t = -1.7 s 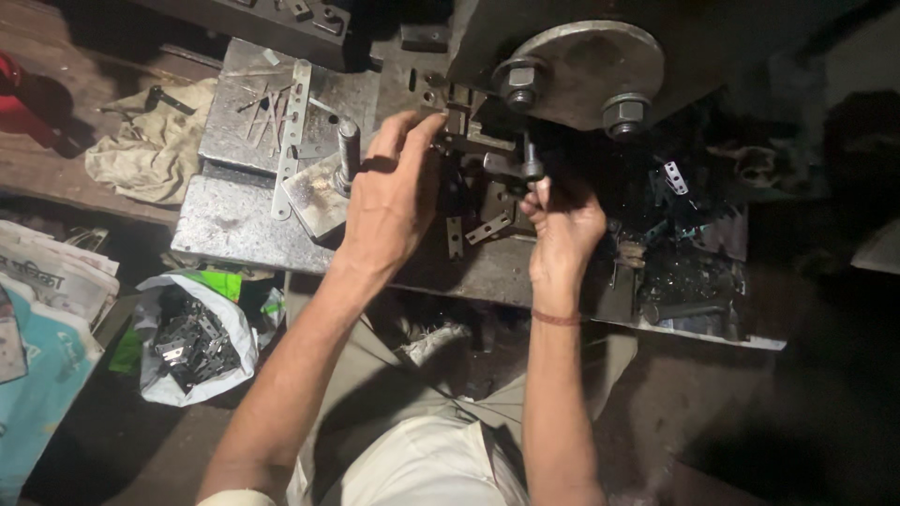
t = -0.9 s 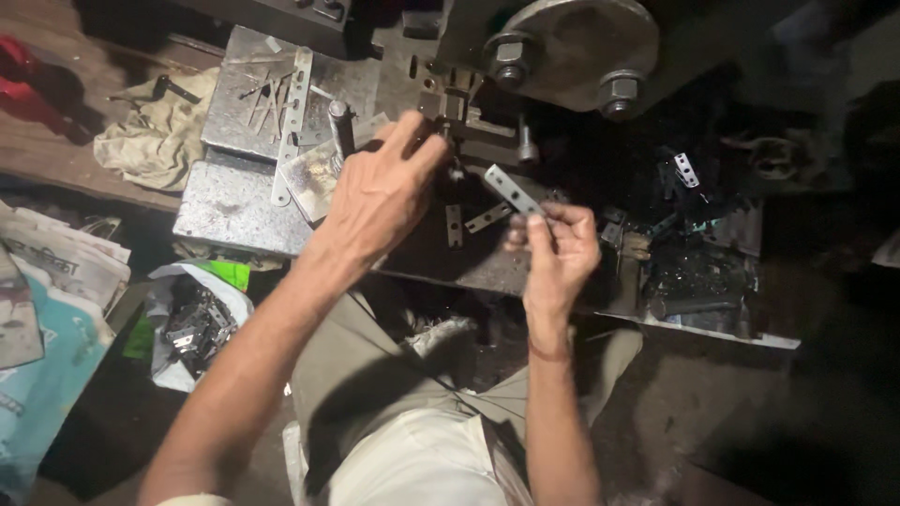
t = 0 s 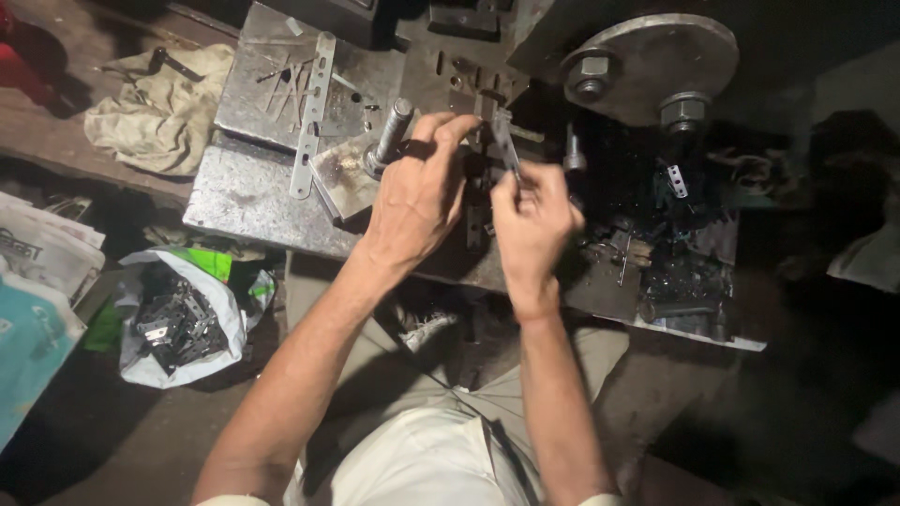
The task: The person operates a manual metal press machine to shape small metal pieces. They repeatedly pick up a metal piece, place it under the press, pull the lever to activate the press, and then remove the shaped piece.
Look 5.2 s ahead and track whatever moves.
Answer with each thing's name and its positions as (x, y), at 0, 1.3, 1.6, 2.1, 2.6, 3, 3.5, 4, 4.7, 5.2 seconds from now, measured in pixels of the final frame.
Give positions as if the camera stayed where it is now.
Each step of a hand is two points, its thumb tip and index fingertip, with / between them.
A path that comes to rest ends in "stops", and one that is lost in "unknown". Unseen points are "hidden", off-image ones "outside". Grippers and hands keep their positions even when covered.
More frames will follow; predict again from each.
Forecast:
small perforated metal strip: (506, 143) (536, 186) (558, 203) (564, 197) (518, 141) (513, 131) (521, 132) hidden hidden hidden
left hand: (455, 172)/(470, 118) (469, 186)/(481, 141) (470, 156)/(479, 117) (465, 156)/(475, 113) (466, 172)/(477, 120) (472, 173)/(485, 113) (464, 161)/(502, 105) (454, 164)/(496, 107) (463, 243)/(482, 207) (454, 234)/(459, 214)
right hand: (507, 173)/(518, 168) (562, 204)/(576, 205) (578, 228)/(590, 216) (584, 210)/(597, 213) (559, 171)/(574, 163) (547, 151)/(560, 147) (544, 165)/(544, 169) (551, 175)/(560, 162) (561, 247)/(569, 233) (609, 285)/(643, 270)

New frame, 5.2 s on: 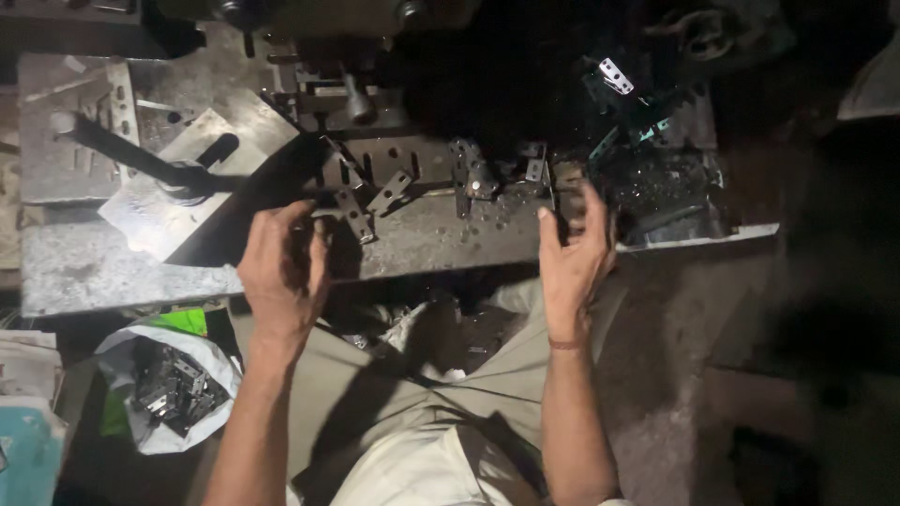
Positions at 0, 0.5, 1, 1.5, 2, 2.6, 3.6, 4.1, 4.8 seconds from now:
small perforated metal strip: hidden (565, 210) (533, 198) (534, 186) (429, 102) (431, 93) (399, 178) (408, 149) (371, 87)
left hand: (316, 228)/(305, 205) (317, 219)/(305, 198) (317, 224)/(297, 211) (307, 213)/(287, 202) (270, 168)/(233, 79) (291, 126)/(251, 74) (346, 181)/(334, 147) (260, 177)/(227, 124) (292, 157)/(290, 92)
right hand: (547, 218)/(581, 189) (570, 221)/(579, 214) (537, 216)/(543, 204) (540, 204)/(547, 191) (430, 139)/(439, 103) (443, 128)/(437, 125) (437, 176)/(430, 163) (438, 146)/(455, 137) (413, 87)/(414, 80)

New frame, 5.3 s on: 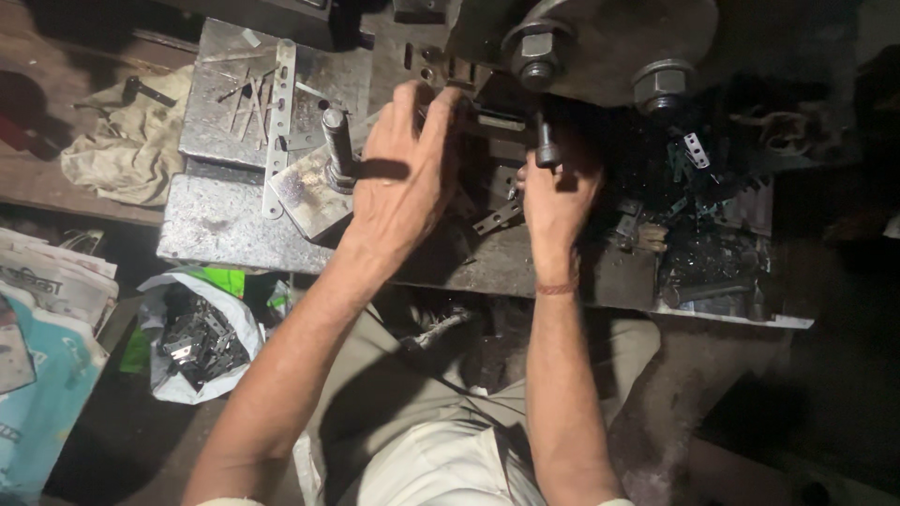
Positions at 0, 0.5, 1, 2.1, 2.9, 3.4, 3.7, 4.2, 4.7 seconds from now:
small perforated metal strip: hidden hidden hidden hidden hidden (633, 200) (635, 200) (628, 222) (596, 227)
left hand: (426, 149)/(447, 88) (430, 144)/(454, 86) (428, 145)/(456, 85) (428, 151)/(443, 81) (440, 233)/(449, 200) (445, 231)/(447, 195) (441, 231)/(443, 194) (434, 228)/(429, 189) (429, 218)/(424, 182)
right hand: (536, 147)/(533, 147) (538, 143)/(538, 144) (536, 147)/(540, 154) (539, 153)/(549, 148) (623, 246)/(643, 234) (618, 205)/(631, 212) (628, 203)/(636, 209) (616, 239)/(625, 238) (590, 250)/(596, 243)

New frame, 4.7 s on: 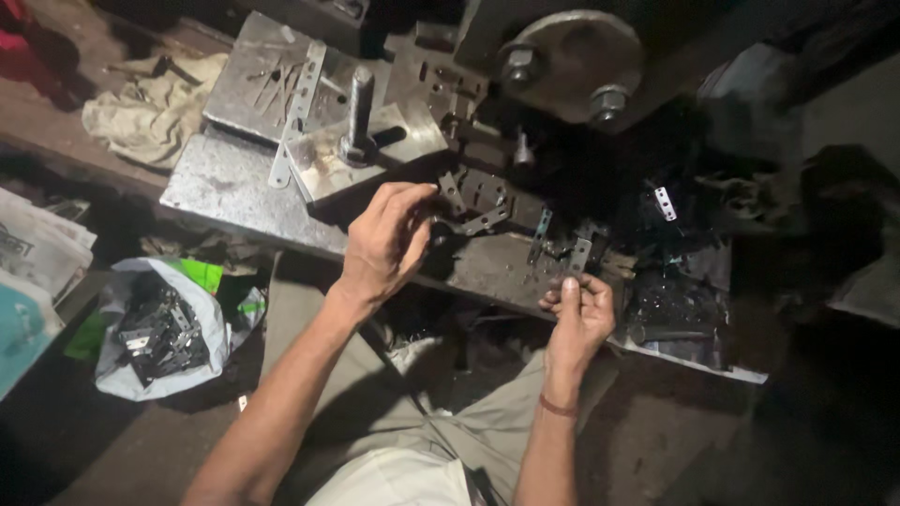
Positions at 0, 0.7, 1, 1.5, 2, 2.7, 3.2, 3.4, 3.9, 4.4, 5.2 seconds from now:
small perforated metal strip: (578, 260) (532, 158) (565, 196) (517, 198) (508, 135) (510, 124) hidden hidden hidden hidden hidden
left hand: (427, 220)/(429, 183) (442, 142)/(482, 93) (450, 147)/(461, 123) (480, 192)/(476, 164) (428, 178)/(464, 116) (452, 162)/(479, 114) (447, 167)/(484, 119) (453, 166)/(483, 118) (449, 168)/(485, 120) (436, 247)/(447, 219) (434, 245)/(449, 215)
right hand: (570, 281)/(576, 276) (550, 174)/(557, 178) (559, 205)/(561, 201) (526, 213)/(529, 197) (544, 174)/(563, 170) (541, 171)/(538, 184) (539, 176)/(538, 186) (541, 176)/(539, 185) (535, 180)/(543, 173) (602, 277)/(613, 271) (608, 286)/(606, 291)

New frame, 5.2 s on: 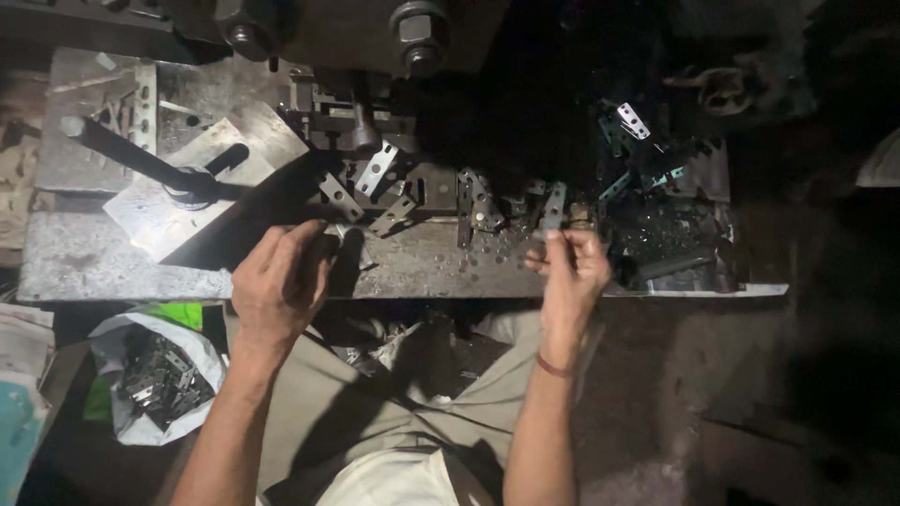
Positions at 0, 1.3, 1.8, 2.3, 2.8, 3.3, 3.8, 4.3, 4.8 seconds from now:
small perforated metal strip: (553, 209) (460, 149) (379, 113) (386, 194) (406, 150) (390, 112) (376, 113) hidden hidden
left hand: (324, 254)/(318, 221) (279, 194)/(261, 113) (269, 148)/(287, 81) (340, 202)/(322, 165) (290, 184)/(244, 126) (282, 179)/(275, 102) (276, 160)/(287, 98) (281, 155)/(284, 96) (276, 162)/(287, 96)
right hand: (554, 233)/(553, 238) (466, 181)/(476, 163) (441, 140)/(445, 133) (428, 207)/(431, 192) (446, 164)/(461, 157) (447, 126)/(478, 116) (414, 140)/(418, 135) (420, 141)/(422, 146) (406, 133)/(403, 122)

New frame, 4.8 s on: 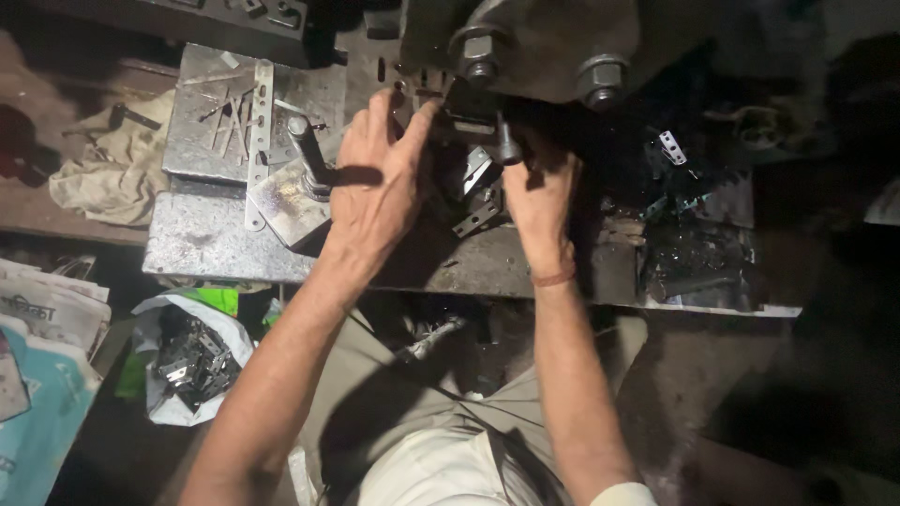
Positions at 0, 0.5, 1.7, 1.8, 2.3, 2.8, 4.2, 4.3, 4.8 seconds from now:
small perforated metal strip: hidden hidden (591, 244) (574, 253) (514, 303) (476, 306) hidden hidden (503, 162)
left hand: (400, 153)/(426, 98) (399, 150)/(426, 98) (416, 238)/(423, 218) (418, 245)/(423, 221) (499, 290)/(494, 271) (465, 302)/(457, 281) (403, 129)/(434, 57) (411, 128)/(434, 62) (456, 169)/(455, 127)
right hand: (510, 138)/(506, 129) (508, 137)/(508, 126) (576, 260)/(585, 251) (576, 281)/(583, 270) (516, 328)/(527, 295) (483, 330)/(485, 308) (532, 128)/(540, 124) (520, 137)/(531, 147) (529, 171)/(521, 162)

